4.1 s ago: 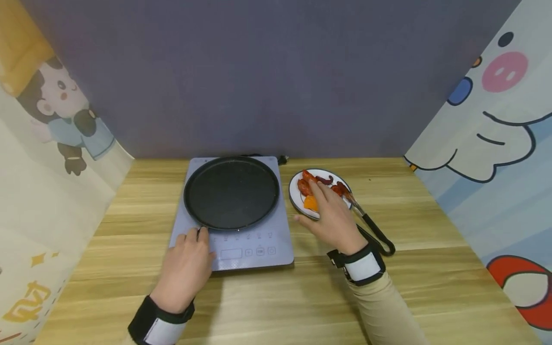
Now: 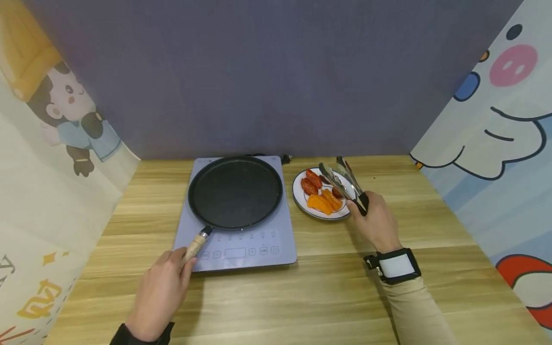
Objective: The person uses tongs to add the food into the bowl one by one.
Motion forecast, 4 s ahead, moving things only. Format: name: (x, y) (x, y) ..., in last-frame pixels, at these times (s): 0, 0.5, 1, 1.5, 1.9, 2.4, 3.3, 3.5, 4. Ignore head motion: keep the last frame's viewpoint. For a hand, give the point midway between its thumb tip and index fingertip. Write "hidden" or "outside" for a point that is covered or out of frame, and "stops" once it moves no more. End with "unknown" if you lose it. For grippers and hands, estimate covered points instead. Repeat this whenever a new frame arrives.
metal tongs with black handles: (352, 193) (354, 187) (349, 184) (341, 188) (337, 192) (334, 195) (329, 196) stops
right hand: (360, 199) (361, 190) (354, 186) (345, 193) (343, 194) (341, 198) (335, 202) stops

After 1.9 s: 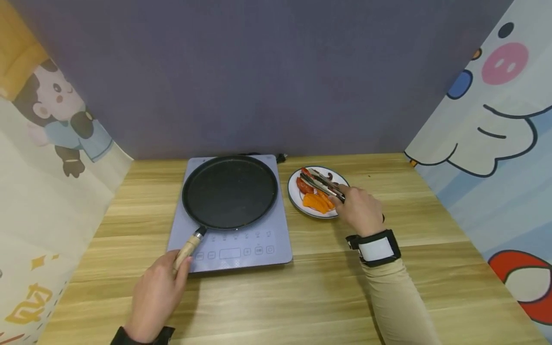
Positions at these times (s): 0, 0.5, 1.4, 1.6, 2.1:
right hand: (339, 192) (337, 197) (331, 200) stops

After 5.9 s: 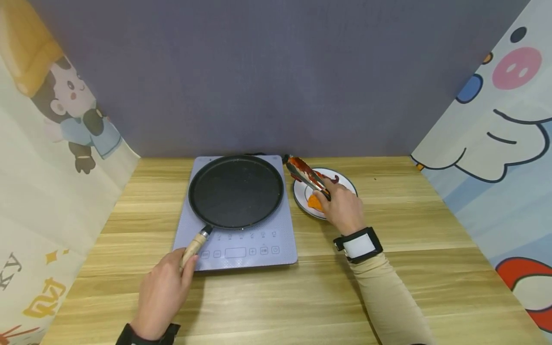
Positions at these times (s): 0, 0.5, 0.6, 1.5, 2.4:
metal tongs with black handles: (318, 185) (302, 184) (297, 184) (276, 186) (261, 180)
red chicken wing: (298, 170) (281, 169) (276, 170) (253, 175) (240, 176)
right hand: (319, 186) (303, 186) (299, 186) (277, 188) (264, 183)

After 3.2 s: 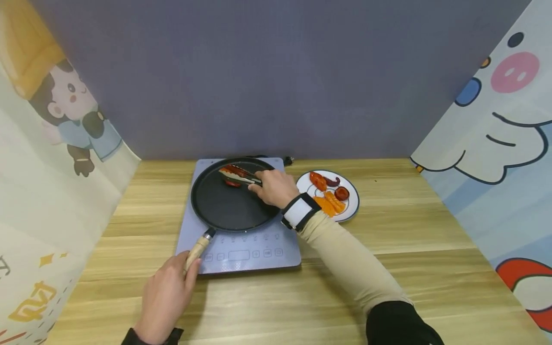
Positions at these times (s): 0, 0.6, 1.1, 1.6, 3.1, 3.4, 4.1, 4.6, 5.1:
metal tongs with black handles: (250, 179) (243, 180) (245, 182) (249, 184) (260, 188) (268, 186) (282, 180) (292, 181) (298, 183)
right hand: (253, 182) (246, 183) (250, 185) (257, 192) (265, 190) (272, 186) (285, 178) (294, 179) (300, 182)

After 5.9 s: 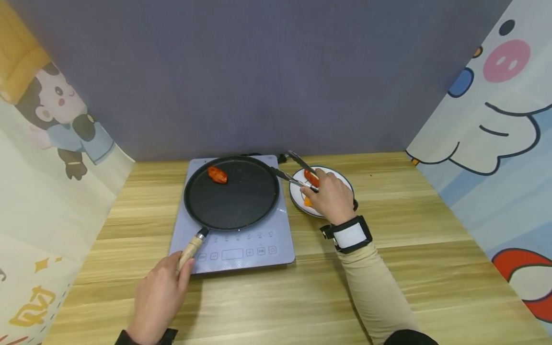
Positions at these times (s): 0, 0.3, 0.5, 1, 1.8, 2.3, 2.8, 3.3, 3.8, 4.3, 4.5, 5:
metal tongs with black handles: (308, 179) (316, 179) (319, 180) (324, 184) stops
right hand: (311, 180) (320, 180) (323, 181) (327, 188) (331, 196) (333, 196) (331, 196) (332, 192) (330, 192) (328, 195) (328, 193) (328, 190)

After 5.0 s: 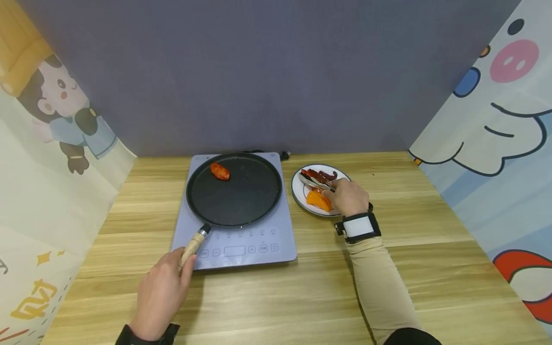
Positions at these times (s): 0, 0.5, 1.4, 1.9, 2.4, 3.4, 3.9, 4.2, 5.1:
metal tongs with black handles: (325, 186) (325, 186) (317, 176) (308, 177) (298, 182) (285, 172) (272, 171) (273, 174) (273, 177)
red chicken wing: (310, 176) (310, 177) (298, 160) (285, 160) (273, 167) (259, 158) (248, 159) (247, 172) (248, 171)
right hand: (330, 189) (331, 188) (319, 178) (309, 179) (298, 183) (284, 173) (273, 174) (274, 177) (277, 181)

